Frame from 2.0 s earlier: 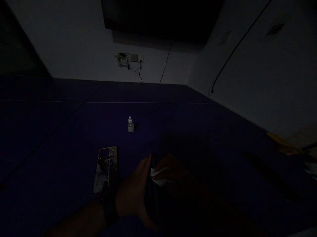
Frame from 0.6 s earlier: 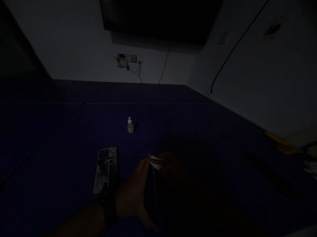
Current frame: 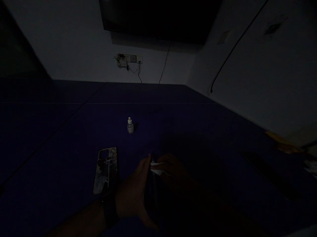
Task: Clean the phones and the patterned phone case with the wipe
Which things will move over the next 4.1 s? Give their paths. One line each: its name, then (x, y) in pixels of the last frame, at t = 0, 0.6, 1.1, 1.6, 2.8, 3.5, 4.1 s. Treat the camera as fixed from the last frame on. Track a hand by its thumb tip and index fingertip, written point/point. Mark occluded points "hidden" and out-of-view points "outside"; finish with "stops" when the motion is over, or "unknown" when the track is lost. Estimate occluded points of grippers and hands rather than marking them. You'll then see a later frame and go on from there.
white wipe: (157, 169) (158, 175) (157, 172) (156, 158) (157, 172) (159, 184) (159, 190)
right hand: (161, 174)/(150, 167) (163, 182)/(151, 176) (162, 179)/(150, 172) (160, 167)/(150, 158) (163, 181)/(151, 172) (166, 192)/(154, 184) (166, 198)/(155, 192)

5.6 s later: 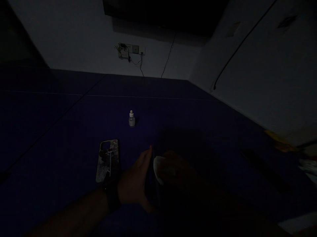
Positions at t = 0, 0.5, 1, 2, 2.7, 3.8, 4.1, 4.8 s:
white wipe: (159, 169) (156, 169) (160, 167) (157, 179) (156, 167) (157, 182) (157, 168) (158, 204)
left hand: (159, 223)/(151, 146) (160, 229)/(151, 146) (158, 230)/(151, 147) (157, 229)/(150, 146) (156, 230)/(150, 147) (157, 227)/(151, 148) (157, 230)/(153, 148) (159, 225)/(154, 148)
right hand: (159, 175)/(157, 168) (164, 181)/(154, 174) (169, 164)/(165, 164) (165, 190)/(157, 182) (160, 188)/(154, 177) (163, 196)/(156, 186) (162, 191)/(155, 180) (169, 218)/(159, 207)

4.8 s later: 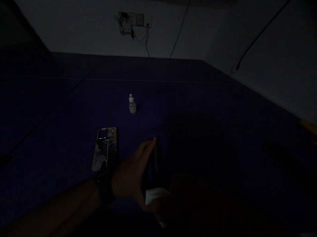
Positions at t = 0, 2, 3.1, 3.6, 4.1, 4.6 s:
white wipe: (157, 199) (157, 185) (158, 182) (158, 181) (158, 185) (159, 190)
left hand: (157, 221)/(155, 138) (156, 222)/(156, 137) (156, 226)/(156, 137) (156, 226)/(156, 137) (156, 225)/(158, 138) (157, 224)/(161, 141)
right hand: (168, 216)/(158, 203) (168, 208)/(158, 198) stops

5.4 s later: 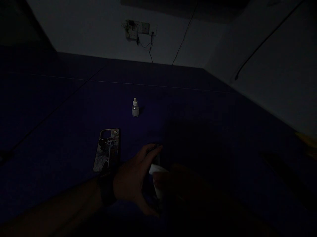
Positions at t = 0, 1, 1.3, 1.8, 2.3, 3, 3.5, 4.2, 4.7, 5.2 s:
dark smartphone: (153, 179) (170, 183) (171, 175) (166, 172) (162, 172) (161, 173) (161, 173) (159, 175) stops
white wipe: (158, 176) (169, 156) (173, 153) (174, 148) (177, 161) (176, 156) (177, 155) (175, 168) (175, 155) (174, 182)
left hand: (155, 224)/(162, 146) (178, 236)/(174, 154) (172, 207)/(170, 155) (169, 195)/(170, 159) (169, 195)/(172, 161) (164, 191)/(169, 160) (164, 193)/(170, 160) (165, 194)/(169, 162) (166, 195)/(171, 162) (165, 197)/(169, 168)
right hand: (166, 206)/(156, 192) (165, 201)/(172, 158) (169, 209)/(176, 155) (172, 203)/(175, 148) (182, 194)/(182, 169) (184, 175)/(177, 160) (185, 174)/(177, 158) (188, 184)/(174, 173) (183, 173)/(173, 157) (184, 190)/(174, 194)

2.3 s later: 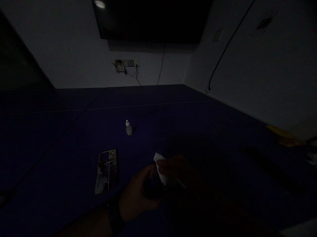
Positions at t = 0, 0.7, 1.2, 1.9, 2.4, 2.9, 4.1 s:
white wipe: (161, 167) (161, 163) (161, 162) (160, 172) (160, 162) (161, 184) (156, 170)
left hand: (165, 203)/(163, 170) (161, 201)/(162, 170) (161, 203)/(162, 170) (162, 204)/(161, 171) (163, 204)/(163, 171) (162, 206)/(162, 177) (164, 189)/(160, 182)
right hand: (169, 194)/(163, 171) (170, 179)/(160, 165) (170, 177)/(160, 164) (171, 183)/(158, 175) (168, 176)/(158, 164) (172, 191)/(159, 191) (166, 181)/(154, 175)

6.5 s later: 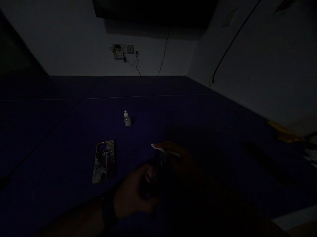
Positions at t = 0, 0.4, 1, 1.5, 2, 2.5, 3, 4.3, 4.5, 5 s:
dark smartphone: (156, 180) (155, 182) (155, 183) (154, 182) (153, 182) (154, 172) (148, 166) (147, 167) (148, 167) (146, 171)
white wipe: (160, 149) (160, 157) (158, 161) (156, 149) (155, 155) (154, 161) (150, 176) (154, 183) (153, 185) (149, 163)
left hand: (159, 202)/(154, 185) (158, 210)/(155, 184) (156, 209)/(157, 181) (157, 206)/(156, 184) (157, 201)/(160, 176) (154, 176)/(156, 170) (143, 155)/(155, 169) (147, 157)/(149, 167) (148, 159)/(149, 167) (157, 178)/(156, 164)
right hand: (164, 154)/(155, 148) (168, 167)/(159, 154) (165, 174)/(154, 163) (159, 161)/(153, 151) unknown

